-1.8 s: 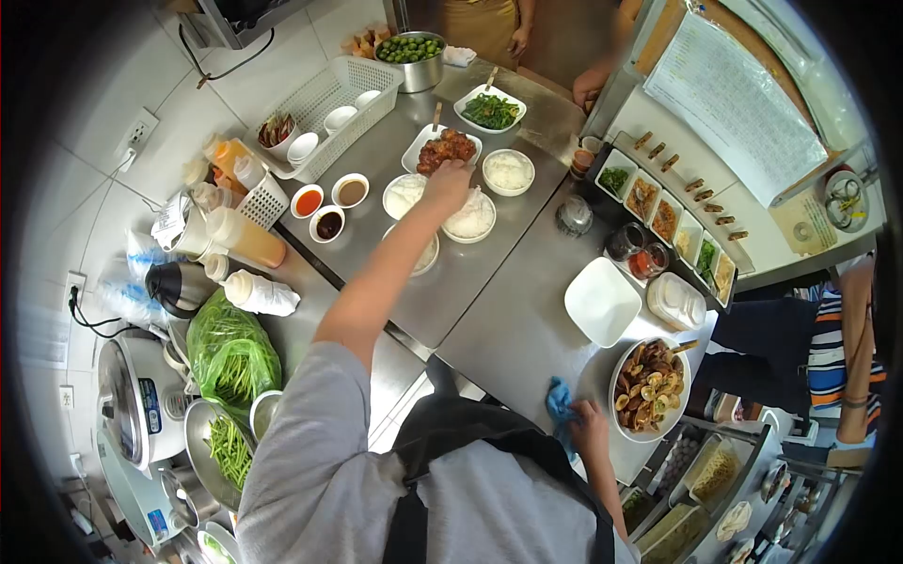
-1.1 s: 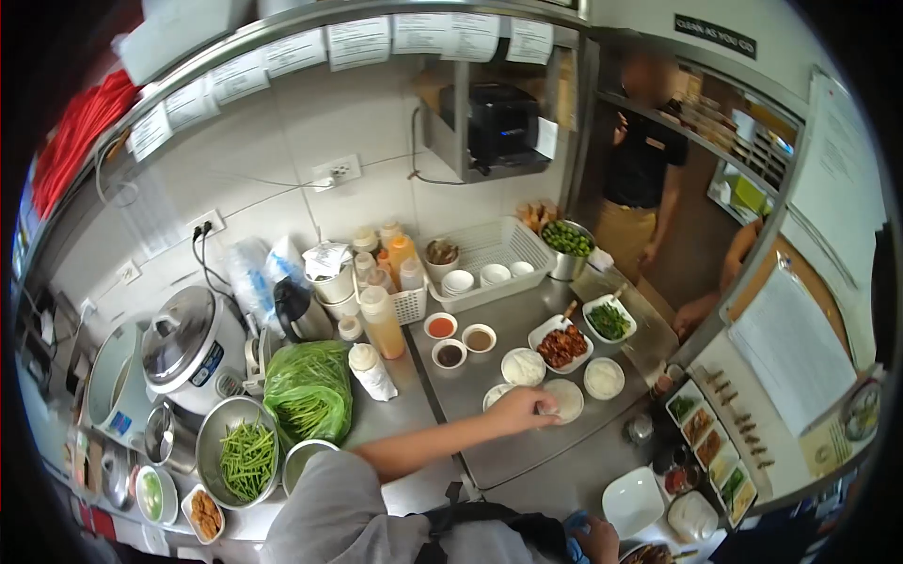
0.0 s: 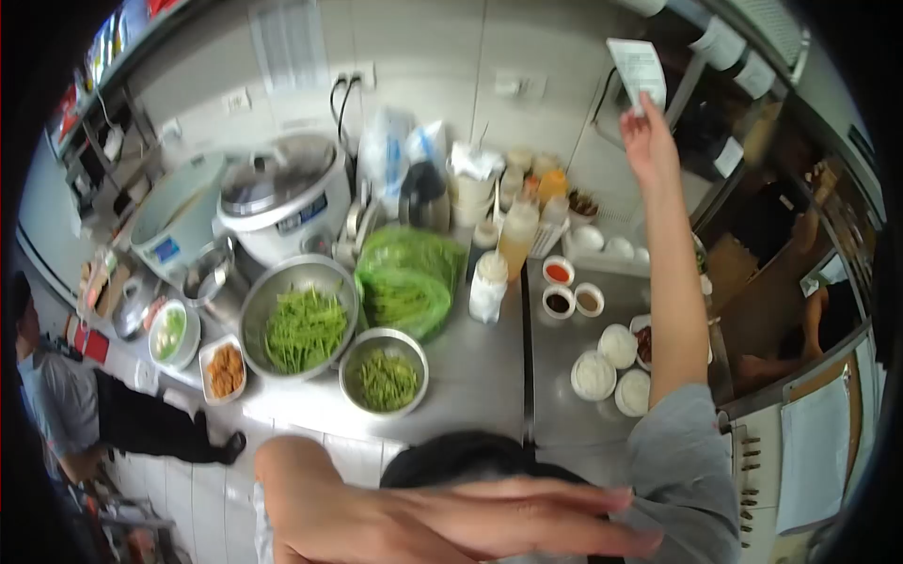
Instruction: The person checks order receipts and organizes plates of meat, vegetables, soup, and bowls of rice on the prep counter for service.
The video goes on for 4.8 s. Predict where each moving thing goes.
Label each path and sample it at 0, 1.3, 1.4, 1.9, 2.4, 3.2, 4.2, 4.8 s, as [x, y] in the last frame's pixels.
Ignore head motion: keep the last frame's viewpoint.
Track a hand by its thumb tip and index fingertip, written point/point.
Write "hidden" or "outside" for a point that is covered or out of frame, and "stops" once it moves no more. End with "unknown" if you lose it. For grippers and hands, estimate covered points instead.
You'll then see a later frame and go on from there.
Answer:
white paper order receipt: [638, 73] [491, 348] [490, 348] [488, 347] [489, 348] [490, 350] [699, 36] hidden
left hand: outside [481, 368]/[479, 343] stops
right hand: [641, 100]/[636, 103] [500, 362]/[504, 361] [498, 359]/[502, 358] [491, 354]/[495, 353] [492, 353]/[495, 351] [514, 355]/[518, 350] [706, 32]/[712, 29] [467, 260]/[462, 260]

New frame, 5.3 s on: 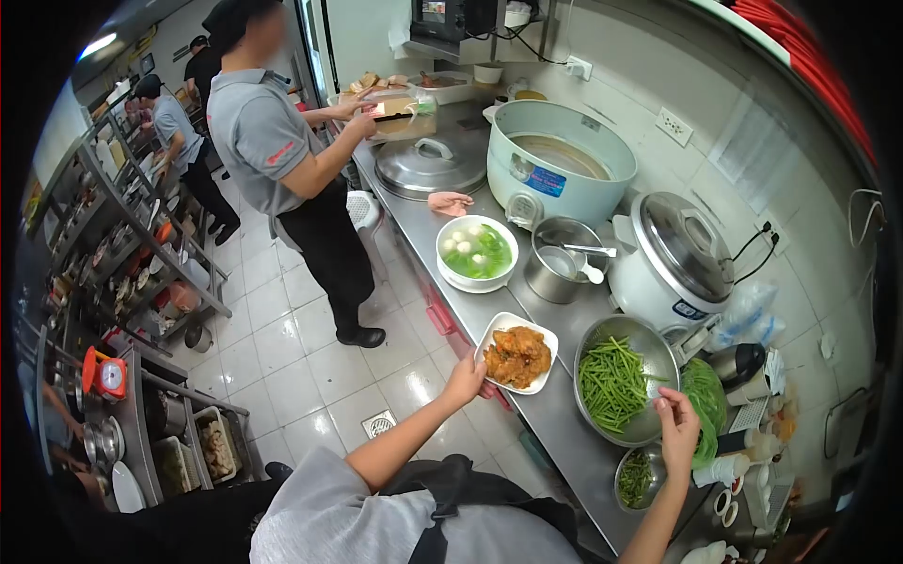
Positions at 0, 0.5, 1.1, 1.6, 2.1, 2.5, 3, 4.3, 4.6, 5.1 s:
square white plate of fried chicken: [516, 354] [578, 415] outside outside outside outside outside outside outside outside
left hand: [482, 364]/[482, 349] [537, 409]/[544, 393] [657, 557]/[660, 555] outside outside outside outside/[696, 543] outside outside [702, 558]/[712, 540]
right hand: [665, 404]/[664, 393] outside outside outside outside outside outside outside outside outside

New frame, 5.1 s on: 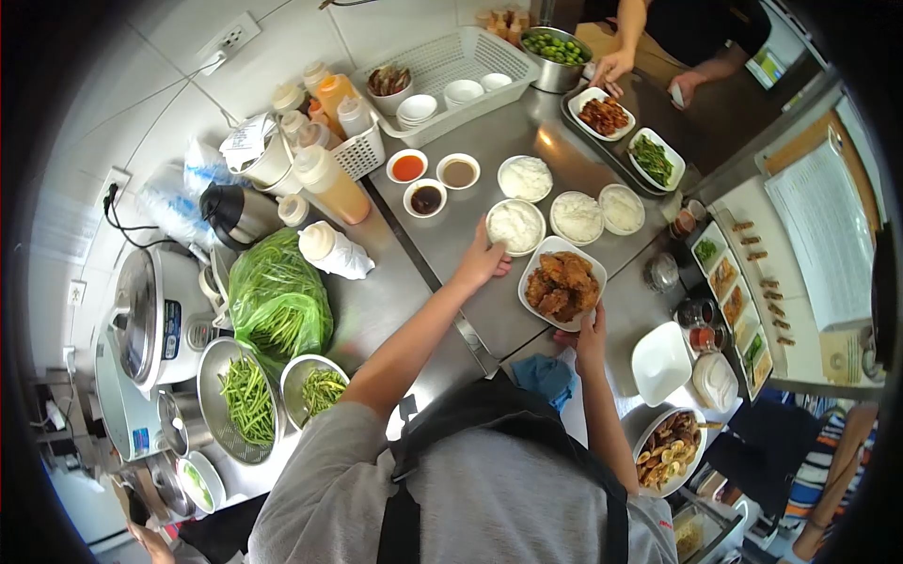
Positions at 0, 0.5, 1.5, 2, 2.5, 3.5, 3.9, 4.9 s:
square white plate of fried chicken: [562, 285] [574, 262] stops
small white sauce bowl: [463, 93] [463, 93] [471, 73] [678, 236] [691, 236] [451, 227] stops
squeeze bottle of pale orange sauce: hidden hidden hidden hidden hidden [297, 132] [266, 116] [582, 134]
white bowl of rice: [515, 226] [523, 206] stops
left hand: [504, 243]/[483, 216] [462, 350]/[460, 351] [457, 67]/[451, 64] [680, 221]/[670, 219] [687, 222]/[679, 221] [410, 327]/[413, 321] [346, 330]/[365, 333] [437, 378]/[453, 363]
right hand: [585, 316]/[595, 298] [573, 380]/[576, 368] [712, 262]/[715, 258] [735, 278]/[730, 269] [745, 287]/[746, 266] [333, 133]/[335, 121] [258, 117]/[265, 95] [618, 140]/[593, 126]

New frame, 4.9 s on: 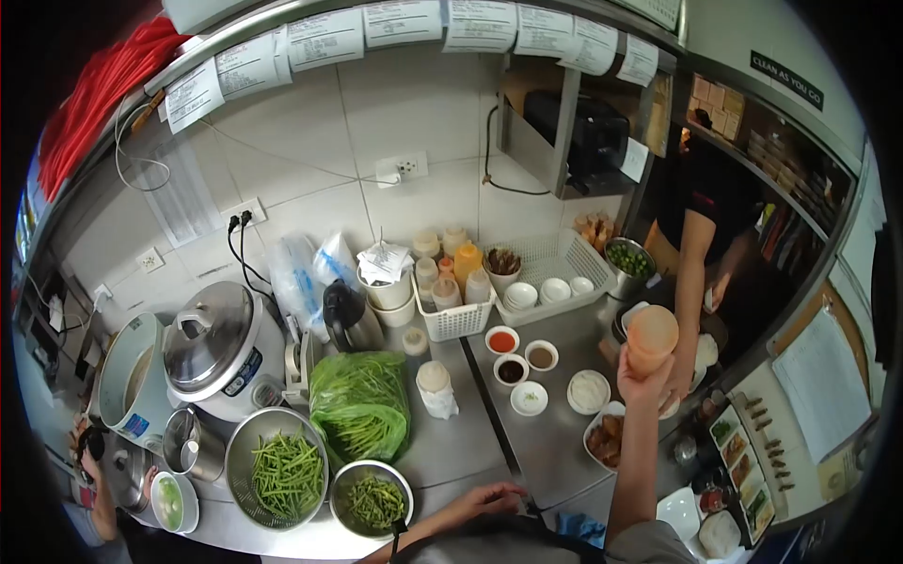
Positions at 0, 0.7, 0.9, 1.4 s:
squeeze bottle of pale orange sauce: [650, 343] [571, 455] [561, 443] [559, 445]
left hand: [511, 502]/[524, 494] [510, 513]/[518, 508] [502, 513]/[510, 507] [465, 500]/[478, 495]
right hand: [671, 347]/[656, 336] [558, 455]/[600, 431] [540, 446]/[584, 419] [545, 446]/[564, 415]

